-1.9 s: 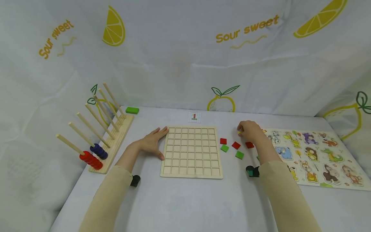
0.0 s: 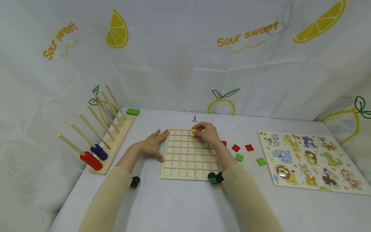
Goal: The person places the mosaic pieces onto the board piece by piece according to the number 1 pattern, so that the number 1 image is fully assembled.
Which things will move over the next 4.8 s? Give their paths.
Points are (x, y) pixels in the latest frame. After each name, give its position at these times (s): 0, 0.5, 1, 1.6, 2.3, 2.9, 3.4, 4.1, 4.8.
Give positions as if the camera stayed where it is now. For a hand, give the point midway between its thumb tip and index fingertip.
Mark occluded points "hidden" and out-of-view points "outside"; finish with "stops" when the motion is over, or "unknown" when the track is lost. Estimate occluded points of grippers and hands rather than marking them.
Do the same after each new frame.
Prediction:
yellow mosaic tile: (193, 133) (185, 135) stops
right hand: (197, 131) (189, 132) (189, 135) (189, 136) (189, 137) (207, 126) (222, 131) (228, 141) (229, 144)

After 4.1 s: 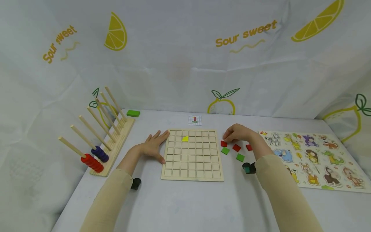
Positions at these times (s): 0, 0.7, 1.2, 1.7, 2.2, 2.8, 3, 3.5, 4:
red square mosaic tile: (224, 144) (223, 143) (224, 143) (223, 142) (223, 138) (208, 132) (203, 133) (195, 134) (192, 137)
right hand: (228, 141) (229, 144) (229, 145) (230, 144) (228, 137) (212, 131) (207, 132) (199, 132) (196, 135)

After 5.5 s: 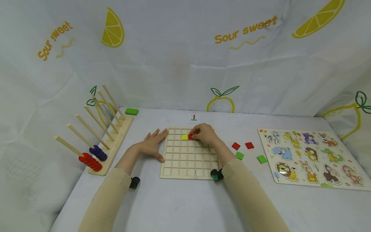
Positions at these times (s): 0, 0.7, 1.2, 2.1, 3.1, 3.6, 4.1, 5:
right hand: (195, 136) (206, 128) (222, 133) (242, 145) (238, 146) stops

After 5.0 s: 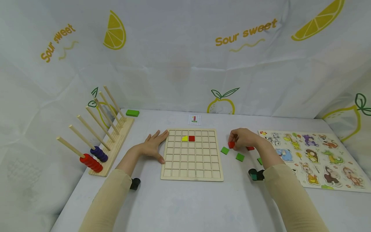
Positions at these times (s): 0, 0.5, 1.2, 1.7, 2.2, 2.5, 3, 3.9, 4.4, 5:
red square mosaic tile: (231, 144) (230, 141) (214, 136) (200, 139) (191, 141) (192, 143) stops
right hand: (237, 146) (234, 141) (219, 135) (204, 139) (197, 140) (196, 142) (196, 143) (195, 144) (203, 137) (228, 129)

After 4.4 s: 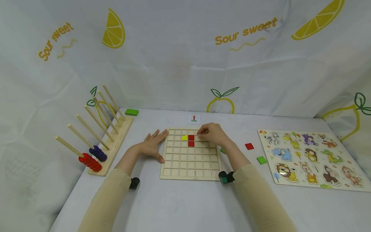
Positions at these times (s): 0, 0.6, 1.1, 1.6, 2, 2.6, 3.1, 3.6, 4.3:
red square mosaic tile: (249, 146) (249, 146) (249, 146) (250, 146) (249, 146) (247, 142) (230, 137) (210, 141) (191, 147)
right hand: (203, 136) (228, 129) (246, 139) (253, 146) (254, 146) (250, 145) (234, 139) (213, 141) (196, 147)

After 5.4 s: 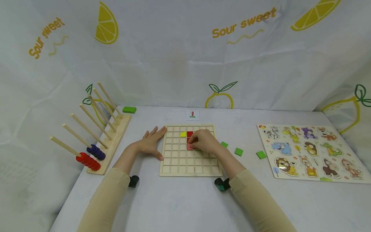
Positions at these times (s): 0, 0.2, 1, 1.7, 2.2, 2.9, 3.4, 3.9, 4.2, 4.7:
right hand: (193, 146) (193, 146) (200, 138) (221, 130) (228, 136) (228, 146) (229, 147) (230, 146) (230, 144) (227, 140)

